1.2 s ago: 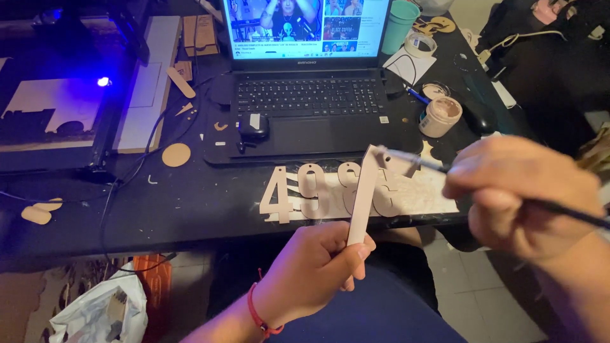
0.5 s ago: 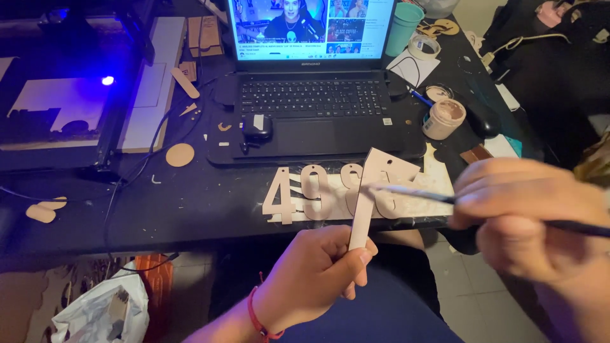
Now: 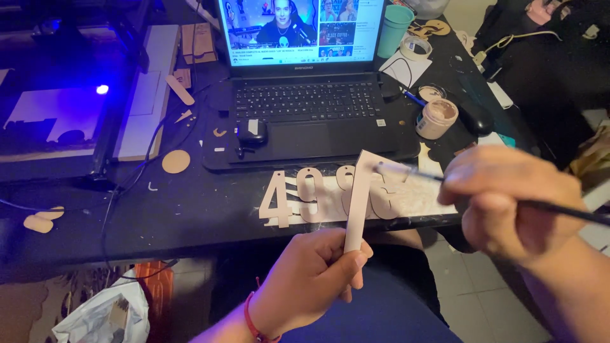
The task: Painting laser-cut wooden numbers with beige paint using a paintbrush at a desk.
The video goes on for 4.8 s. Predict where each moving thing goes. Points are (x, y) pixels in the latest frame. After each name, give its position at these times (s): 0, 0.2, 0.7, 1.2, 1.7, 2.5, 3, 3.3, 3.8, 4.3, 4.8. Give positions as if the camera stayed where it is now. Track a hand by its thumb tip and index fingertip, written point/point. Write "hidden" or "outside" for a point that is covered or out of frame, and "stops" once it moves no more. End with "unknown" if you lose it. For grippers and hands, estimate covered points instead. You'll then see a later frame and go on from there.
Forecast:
wooden number seven: (361, 191) (359, 191) (347, 186) (349, 180) (355, 170) (332, 199) (304, 202) (306, 204) (304, 205) (303, 201) (309, 208)
black-handled paintbrush: (500, 193) (510, 160) (442, 219) (428, 244) (432, 235) (420, 246) (491, 226) (466, 246) (427, 269) (432, 280) (427, 246)
left hand: (361, 253)/(361, 273) (360, 252)/(360, 272) (375, 245)/(386, 253) (384, 248)/(369, 268) (306, 160)/(314, 133) (310, 198)/(308, 170) (287, 192)/(288, 170) (292, 188)/(290, 168) (286, 195)/(295, 166) (285, 193)/(293, 166) (293, 195)/(304, 170)
right hand: (489, 197)/(456, 184) (571, 182)/(522, 160) (416, 223)/(433, 204) (385, 234)/(405, 221) (386, 225)/(410, 214) (377, 243)/(399, 230) (467, 220)/(456, 208) (470, 258)/(442, 242) (400, 264)/(393, 266) (403, 273)/(396, 276) (403, 249)/(395, 254)

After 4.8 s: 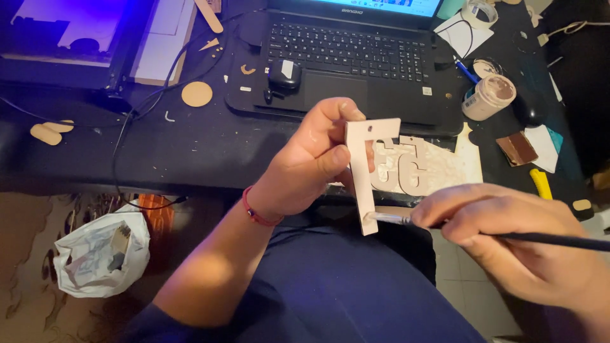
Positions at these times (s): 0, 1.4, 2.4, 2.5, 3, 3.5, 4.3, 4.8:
wooden number seven: (360, 169) (357, 164) (347, 168) (348, 171) (347, 172) (355, 180) (352, 169) (405, 171)
black-handled paintbrush: (496, 234) (484, 267) (489, 287) (491, 279) (485, 294) (485, 243) (480, 298) (522, 257)
left hand: (349, 151)/(359, 125) (344, 148)/(355, 123) (333, 148)/(349, 126) (333, 150)/(349, 124) (331, 151)/(349, 124) (334, 161)/(360, 132) (341, 150)/(350, 124) (402, 152)/(401, 136)
right hand: (464, 233)/(451, 236) (463, 266)/(445, 261) (488, 303)/(448, 294) (499, 295)/(462, 288) (489, 328)/(456, 305) (471, 264)/(438, 238) (491, 331)/(450, 312) (499, 250)/(492, 243)

